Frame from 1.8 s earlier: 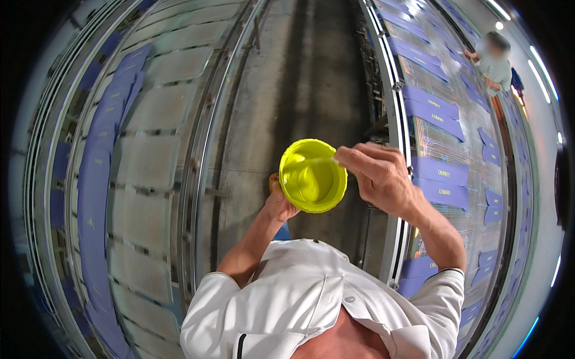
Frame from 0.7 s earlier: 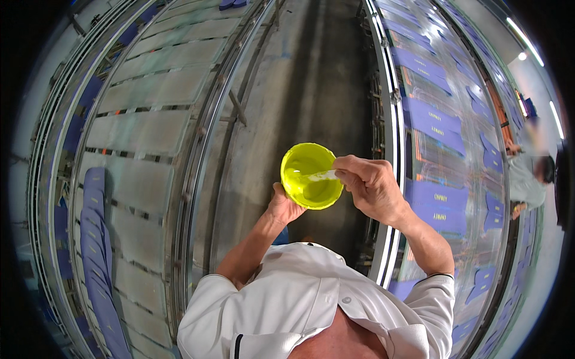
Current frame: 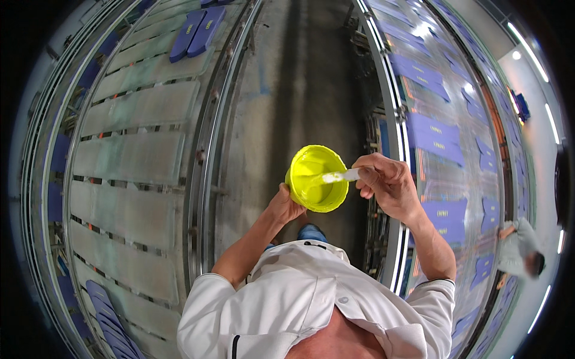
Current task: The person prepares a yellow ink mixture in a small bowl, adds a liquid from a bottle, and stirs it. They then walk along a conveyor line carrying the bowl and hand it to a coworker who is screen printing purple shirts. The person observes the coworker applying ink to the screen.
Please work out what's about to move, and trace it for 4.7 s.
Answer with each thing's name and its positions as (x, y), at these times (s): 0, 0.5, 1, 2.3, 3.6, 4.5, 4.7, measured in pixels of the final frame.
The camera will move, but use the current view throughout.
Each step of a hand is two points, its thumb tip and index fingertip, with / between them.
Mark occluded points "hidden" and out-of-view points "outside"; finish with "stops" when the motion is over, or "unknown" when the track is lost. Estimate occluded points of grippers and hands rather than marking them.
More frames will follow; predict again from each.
yellow ink bowl: (317, 179) (314, 65) (308, 7) outside outside outside outside
white stirring spatula: (336, 177) (328, 48) outside outside outside outside outside
left hand: (279, 183)/(311, 170) (286, 64)/(309, 63) (288, 5)/(306, 9) outside outside outside outside
right hand: (361, 174)/(355, 171) (344, 43)/(341, 45) outside outside outside outside outside

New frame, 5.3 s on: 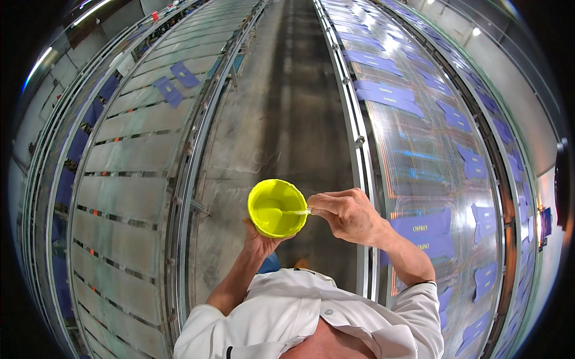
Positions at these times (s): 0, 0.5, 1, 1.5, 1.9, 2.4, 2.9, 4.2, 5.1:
yellow ink bowl: (278, 208) (288, 102) (282, 56) (287, 29) (289, 15) (290, 7) (291, 1) outside outside
white stirring spatula: (298, 212) (299, 82) (291, 36) (291, 14) (293, 5) outside outside outside outside
left hand: (243, 216)/(277, 197) (261, 99)/(288, 101) (264, 53)/(281, 57) (273, 27)/(286, 31) (277, 13)/(289, 18) (280, 5)/(289, 9) (282, 0)/(290, 3) outside outside
right hand: (321, 214)/(309, 205) (312, 80)/(308, 77) (303, 36)/(298, 32) (302, 15)/(295, 12) (298, 2)/(298, 4) outside outside outside outside

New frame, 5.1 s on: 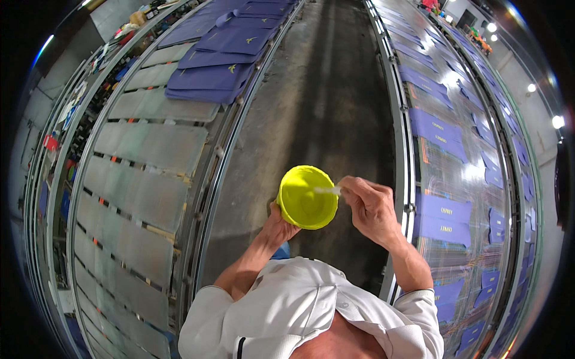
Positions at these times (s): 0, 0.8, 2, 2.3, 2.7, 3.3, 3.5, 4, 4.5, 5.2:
yellow ink bowl: (308, 197) (330, 54) (341, 6) outside outside outside outside outside outside outside
white stirring spatula: (325, 190) (349, 38) outside outside outside outside outside outside outside outside
left hand: (273, 201)/(304, 185) (310, 48)/(327, 56) (329, 2)/(340, 8) outside/(340, 0) outside outside outside outside outside outside
right hand: (349, 190)/(343, 186) (358, 35)/(356, 36) outside outside outside outside outside outside (349, 8)/(350, 11) (349, 3)/(350, 5)

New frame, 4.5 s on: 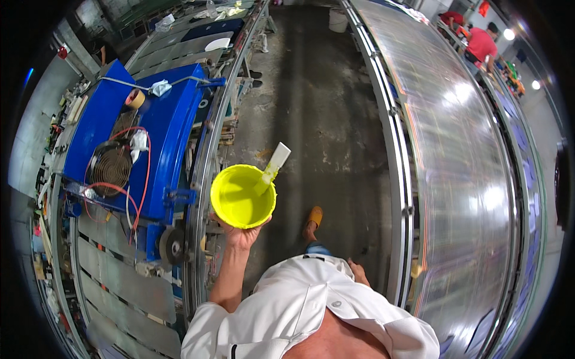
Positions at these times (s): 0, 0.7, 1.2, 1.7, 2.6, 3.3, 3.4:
yellow ink bowl: (243, 197) (266, 60) (250, 29) (234, 21) (224, 28) (225, 14) (226, 13)
white stirring spatula: (272, 168) (284, 46) (259, 19) (236, 14) (219, 24) (223, 6) (224, 6)
clear plastic bottle: (211, 9) (211, 9) (211, 9) (211, 9) (210, 12) outside outside
left hand: (210, 214)/(244, 185) (245, 62)/(269, 55) (237, 33)/(249, 28) (229, 23)/(231, 22) (224, 27)/(220, 30) (224, 16)/(221, 17) (224, 16)/(222, 17)
right hand: (347, 259)/(347, 259) (352, 151)/(352, 151) (339, 100)/(339, 105) (272, 14)/(272, 13) (210, 19)/(210, 13) outside outside

